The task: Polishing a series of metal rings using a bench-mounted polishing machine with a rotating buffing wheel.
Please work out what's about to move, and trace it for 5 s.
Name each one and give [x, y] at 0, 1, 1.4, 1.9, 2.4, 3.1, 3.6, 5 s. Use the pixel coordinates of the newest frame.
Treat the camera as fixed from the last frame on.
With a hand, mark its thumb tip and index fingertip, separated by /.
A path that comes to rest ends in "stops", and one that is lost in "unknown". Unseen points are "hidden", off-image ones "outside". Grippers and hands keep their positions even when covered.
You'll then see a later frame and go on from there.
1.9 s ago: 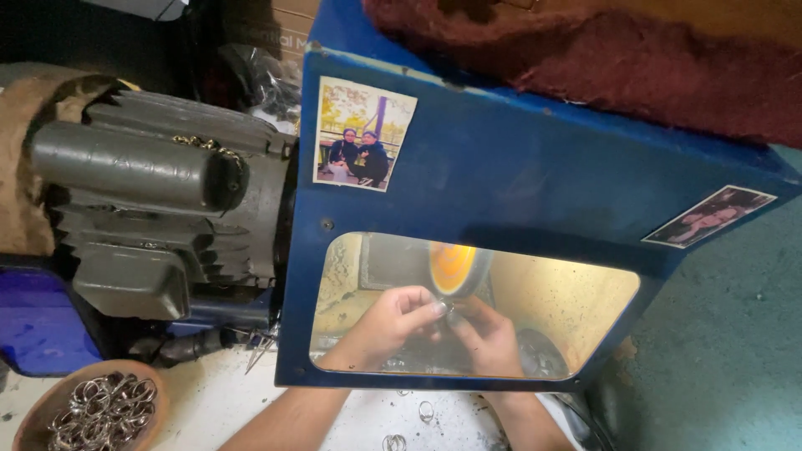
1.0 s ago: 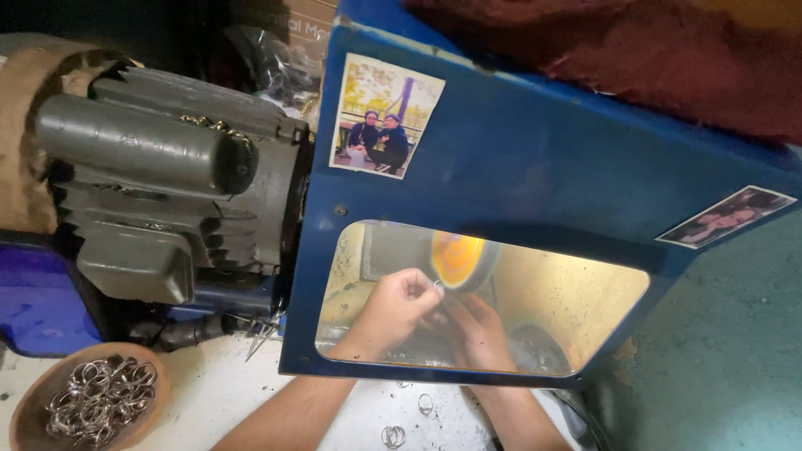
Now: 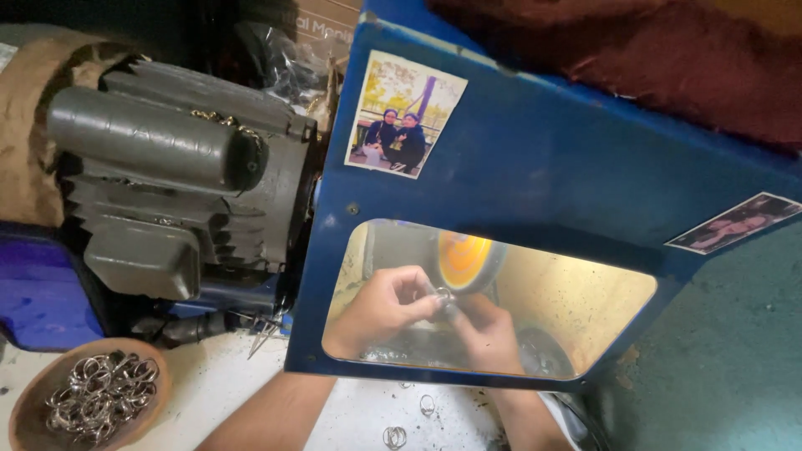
silver metal ring: [445, 296] [420, 280] [416, 275] [408, 268] [409, 265] [410, 271] [412, 273] [441, 299]
green polishing compound bar: hidden [425, 310] [425, 310] [425, 317] [441, 316] [440, 319] [442, 315] hidden
left hand: [442, 300]/[426, 307] [417, 278]/[430, 275] [417, 277]/[424, 266] [406, 264]/[404, 266] [408, 263]/[404, 268] [410, 270]/[409, 270] [411, 274]/[411, 275] [440, 297]/[437, 308]
right hand: [444, 306]/[440, 297] [425, 326]/[426, 306] [425, 323]/[420, 308] [446, 332]/[426, 304] [460, 334]/[438, 295] [433, 325]/[424, 307] [451, 306]/[427, 305] [443, 309]/[446, 298]

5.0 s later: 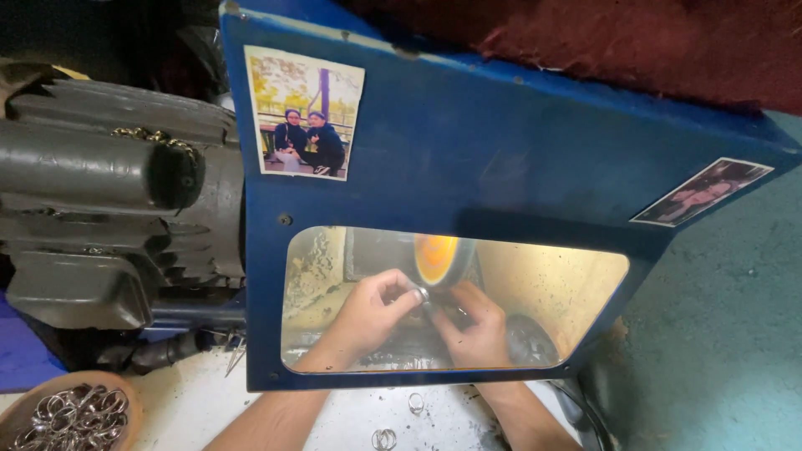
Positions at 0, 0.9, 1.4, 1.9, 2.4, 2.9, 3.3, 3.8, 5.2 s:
silver metal ring: [424, 294] [437, 299] [428, 292] [439, 303] [433, 291] [432, 291] [433, 299] [426, 292] [444, 299]
left hand: [422, 293]/[420, 305] [434, 295]/[441, 305] [428, 291]/[432, 304] [436, 300]/[442, 310] [429, 291]/[432, 293] [423, 288]/[428, 290] [422, 301]/[425, 304] [422, 289]/[433, 295] [437, 315]/[436, 302]
right hand: [427, 304]/[429, 293] [438, 306]/[440, 300] [430, 297]/[429, 295] [439, 317]/[442, 310] [434, 291]/[424, 280] [426, 290]/[421, 283] [431, 305]/[433, 299] [431, 294]/[430, 282] [444, 309]/[447, 304]

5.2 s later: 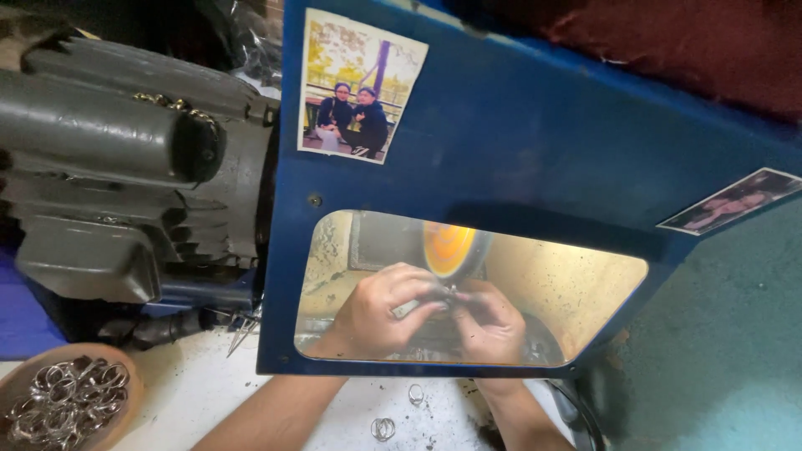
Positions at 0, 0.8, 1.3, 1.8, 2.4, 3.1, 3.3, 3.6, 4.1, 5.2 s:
silver metal ring: [451, 292] [443, 287] [450, 301] [442, 303] [443, 290] [447, 294] [446, 293] [445, 290] [443, 288] [433, 307]
left hand: [444, 307]/[444, 294] [436, 299]/[439, 285] [448, 311]/[444, 301] [439, 300]/[442, 308] [435, 300]/[434, 289] [436, 303]/[438, 286] [437, 301]/[437, 288] [439, 296]/[438, 288] [435, 291]/[437, 286] [432, 319]/[426, 317]
right hand: [449, 301]/[453, 297] [440, 296]/[446, 286] [442, 317]/[448, 306] [443, 314]/[446, 307] [440, 297]/[443, 286] [448, 302]/[473, 313] [450, 300]/[477, 320] [450, 295]/[477, 321] [448, 291]/[477, 322] [434, 313]/[440, 297]

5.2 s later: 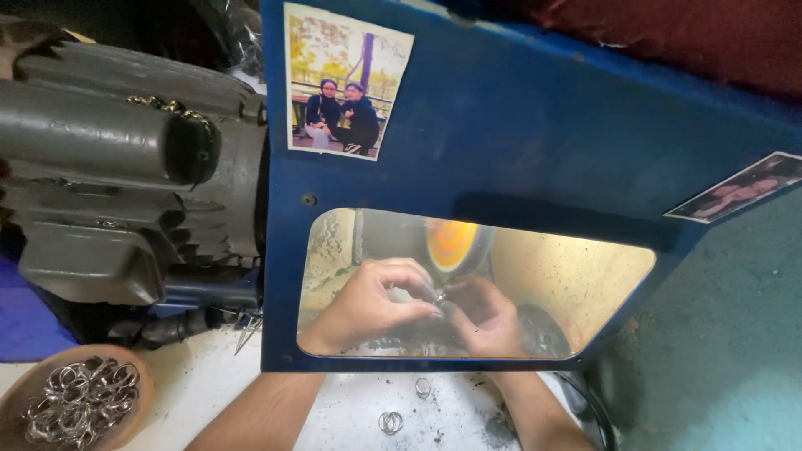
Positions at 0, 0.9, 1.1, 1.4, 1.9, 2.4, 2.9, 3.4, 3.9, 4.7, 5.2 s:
silver metal ring: [441, 299] [439, 305] [438, 307] [438, 305] [450, 282] [458, 285] [456, 286] [449, 299] [443, 278] [449, 285] [445, 278]
left hand: [440, 312]/[433, 310] [437, 316]/[434, 316] [437, 319]/[432, 319] [437, 319]/[432, 313] [442, 289]/[443, 280] [450, 299]/[451, 288] [450, 294]/[451, 283] [442, 303]/[448, 295] [435, 283]/[434, 282] [444, 295]/[440, 286] [438, 280]/[437, 272]
right hand: [442, 305]/[448, 290] [437, 312]/[440, 301] [437, 317]/[441, 311] [439, 316]/[441, 312] [449, 286]/[450, 278] [456, 295]/[459, 286] [455, 290]/[456, 280] [451, 303]/[451, 302] [445, 279]/[430, 274] [449, 285]/[445, 280] [444, 279]/[434, 273]

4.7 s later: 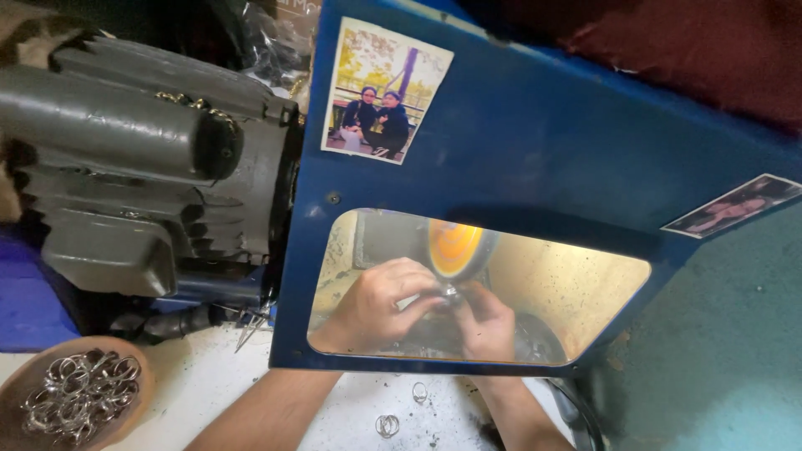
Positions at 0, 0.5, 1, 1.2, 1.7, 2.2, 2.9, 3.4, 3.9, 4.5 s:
silver metal ring: [450, 292] [445, 285] [444, 283] [450, 297] [445, 299] [449, 288] [448, 287] [462, 299] [458, 292] [466, 299]
left hand: [445, 301]/[442, 292] [439, 287]/[438, 279] [438, 285]/[441, 283] [441, 298]/[443, 289] [439, 297]/[438, 290] [441, 295]/[446, 287] [440, 291]/[445, 283] [453, 312]/[455, 301] [450, 304]/[452, 297] [457, 314]/[458, 298]
right hand: [449, 292]/[445, 288] [444, 286]/[433, 280] [437, 284]/[435, 292] [448, 300]/[447, 292] [445, 312]/[448, 299] [444, 297]/[447, 286] [445, 295]/[448, 285] [456, 312]/[464, 306] [452, 306]/[458, 297] [460, 319]/[490, 315]

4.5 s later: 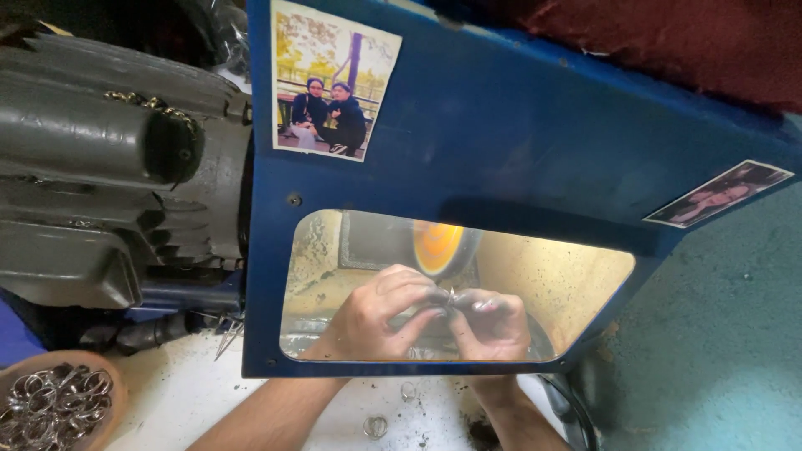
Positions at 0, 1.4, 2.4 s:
silver metal ring: [451, 297] [432, 302] [433, 296]
left hand: [442, 313]/[442, 296] [428, 304]/[421, 304] [424, 295]/[423, 287]
right hand: [447, 317]/[477, 312] [433, 306]/[429, 298] [436, 307]/[435, 294]

